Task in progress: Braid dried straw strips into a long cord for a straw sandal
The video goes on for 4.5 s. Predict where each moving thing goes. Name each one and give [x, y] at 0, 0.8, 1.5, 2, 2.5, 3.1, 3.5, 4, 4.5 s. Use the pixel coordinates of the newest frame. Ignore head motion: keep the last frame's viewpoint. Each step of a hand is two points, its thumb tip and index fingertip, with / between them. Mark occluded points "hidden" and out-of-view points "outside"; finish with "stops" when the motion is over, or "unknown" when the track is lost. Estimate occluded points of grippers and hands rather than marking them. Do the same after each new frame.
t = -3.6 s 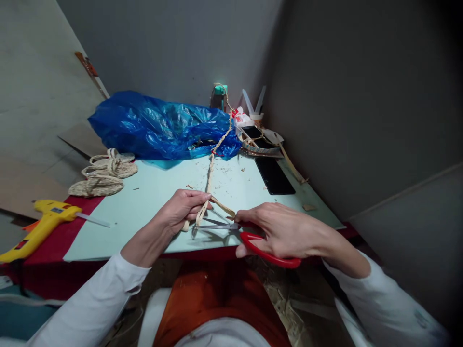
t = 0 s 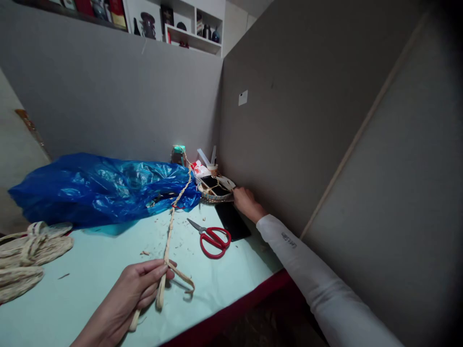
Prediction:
long thin straw strip: hidden [173, 267] [177, 290] outside outside [215, 333] [230, 321] hidden hidden
left hand: [175, 264]/[175, 271] [166, 261]/[170, 270] [166, 260]/[173, 260] [169, 263]/[172, 264] [176, 265]/[179, 267] [174, 270]/[178, 263] [173, 276]/[174, 257] [165, 269]/[172, 263] [164, 282]/[162, 277]
right hand: [238, 196]/[236, 196] [186, 266]/[188, 281] [188, 310]/[179, 300] [179, 286]/[180, 283] [180, 272]/[182, 283] [170, 269]/[173, 262] [164, 268]/[157, 268] [167, 271]/[168, 277] [167, 280]/[169, 290]

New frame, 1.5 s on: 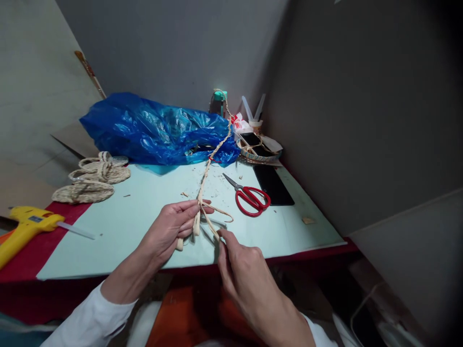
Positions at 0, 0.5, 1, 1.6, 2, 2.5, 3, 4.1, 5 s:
long thin straw strip: [214, 232] [205, 273] [225, 285] [252, 279] [269, 274] hidden hidden [243, 291] hidden
left hand: [205, 204]/[210, 206] [207, 208]/[209, 209] [213, 212]/[215, 214] [213, 215]/[215, 210] [211, 220]/[211, 204] [203, 212]/[209, 209] [202, 222]/[200, 218] [214, 241]/[221, 236] [213, 219]/[210, 228]
right hand: [222, 250]/[214, 240] [218, 231]/[218, 227] [218, 219]/[219, 228] [209, 213]/[212, 208] [202, 211]/[195, 209] [205, 214]/[205, 220] [204, 221]/[205, 230] [210, 212]/[205, 219] [218, 224]/[218, 220]

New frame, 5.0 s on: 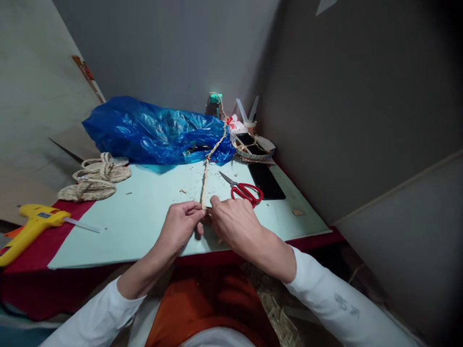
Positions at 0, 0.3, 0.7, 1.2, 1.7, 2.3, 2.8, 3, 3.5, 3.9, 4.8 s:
long thin straw strip: hidden hidden [222, 272] [199, 277] [202, 295] [190, 270] [173, 281] [176, 278] [184, 277] [173, 277] [150, 285]
left hand: [210, 211]/[207, 219] [209, 212]/[207, 218] [208, 211]/[207, 213] [209, 214]/[203, 205] [205, 228]/[208, 234] [212, 207]/[214, 208] [214, 213]/[205, 224] [213, 213]/[205, 224] [215, 212]/[213, 219] [211, 214]/[211, 214] [207, 213]/[202, 215]
right hand: [214, 216]/[214, 212] [211, 224]/[208, 220] [212, 220]/[210, 227] [203, 211]/[209, 225] [205, 211]/[206, 224] [209, 210]/[208, 223] [216, 218]/[214, 220] [220, 216]/[223, 228] [211, 236]/[207, 238] [214, 220]/[216, 225] [205, 218]/[210, 223]

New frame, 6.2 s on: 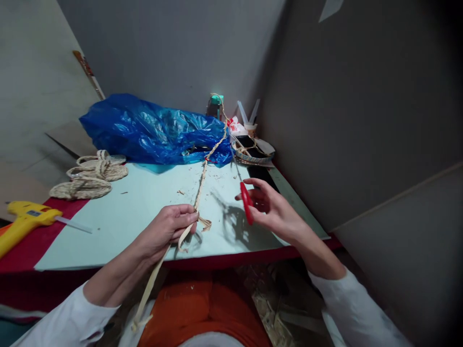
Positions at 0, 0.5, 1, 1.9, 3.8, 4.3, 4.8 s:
red-handled scissors: [245, 195] [235, 271] [233, 269] [253, 238] [267, 174] hidden hidden
long thin straw strip: [152, 281] [165, 279] [166, 283] [171, 252] hidden hidden hidden
left hand: [203, 214]/[196, 223] [198, 210]/[199, 212] [195, 215]/[195, 211] [198, 215]/[195, 209] unknown
right hand: [244, 207]/[243, 187] [237, 309]/[219, 272] [217, 255]/[207, 271] [235, 238]/[235, 238] [245, 142]/[244, 146] [211, 133]/[206, 137] [210, 139]/[211, 143]

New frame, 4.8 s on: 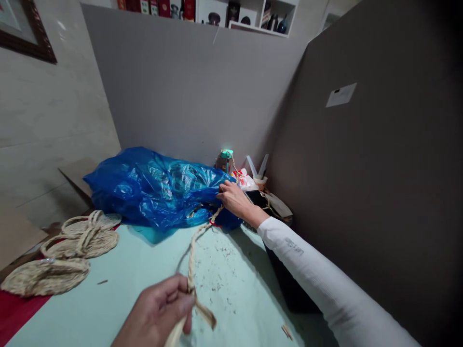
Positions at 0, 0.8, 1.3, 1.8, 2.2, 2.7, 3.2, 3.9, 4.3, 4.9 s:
wide dried straw husk: hidden hidden hidden hidden hidden hidden hidden [204, 192] [226, 187] [190, 194]
right hand: [219, 199]/[220, 203] [213, 198]/[212, 197] [210, 198]/[210, 201] [209, 196]/[208, 199] [206, 198]/[209, 195] [208, 200]/[209, 194] [210, 202]/[211, 196] [214, 193]/[213, 192] [245, 192]/[245, 197] [207, 202]/[206, 200]

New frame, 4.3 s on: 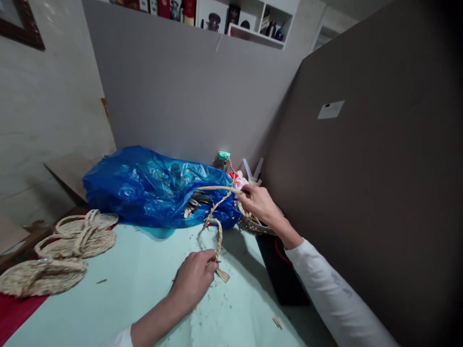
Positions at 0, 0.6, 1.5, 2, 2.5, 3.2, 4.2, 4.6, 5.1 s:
braided straw cord: [216, 223] [217, 223] [218, 218] [221, 220] [219, 219] [219, 218] [219, 217] [218, 230] [224, 251]
long thin straw strip: hidden hidden outside [180, 344] [187, 334] [187, 336] [184, 336] outside outside
wide dried straw husk: [224, 189] [189, 194] [216, 230] [221, 237] [218, 240] [216, 236] [250, 215] [286, 234] [300, 262]
narrow dried straw husk: hidden hidden hidden hidden hidden hidden [219, 248] [230, 265] [244, 330]
left hand: [210, 266]/[214, 274] [212, 265]/[214, 273] [226, 255]/[222, 258] [230, 263]/[227, 264] [221, 252]/[219, 252] [226, 260]/[225, 256] [224, 256]/[219, 261] [236, 277]/[231, 285] [240, 337]/outside
right hand: [243, 194]/[242, 199] [205, 202]/[203, 201] [221, 268]/[236, 271] [223, 275]/[229, 282] [232, 266]/[226, 264] [225, 268]/[232, 268] [256, 238]/[255, 230] [305, 255]/[302, 255] [242, 291]/[233, 305]

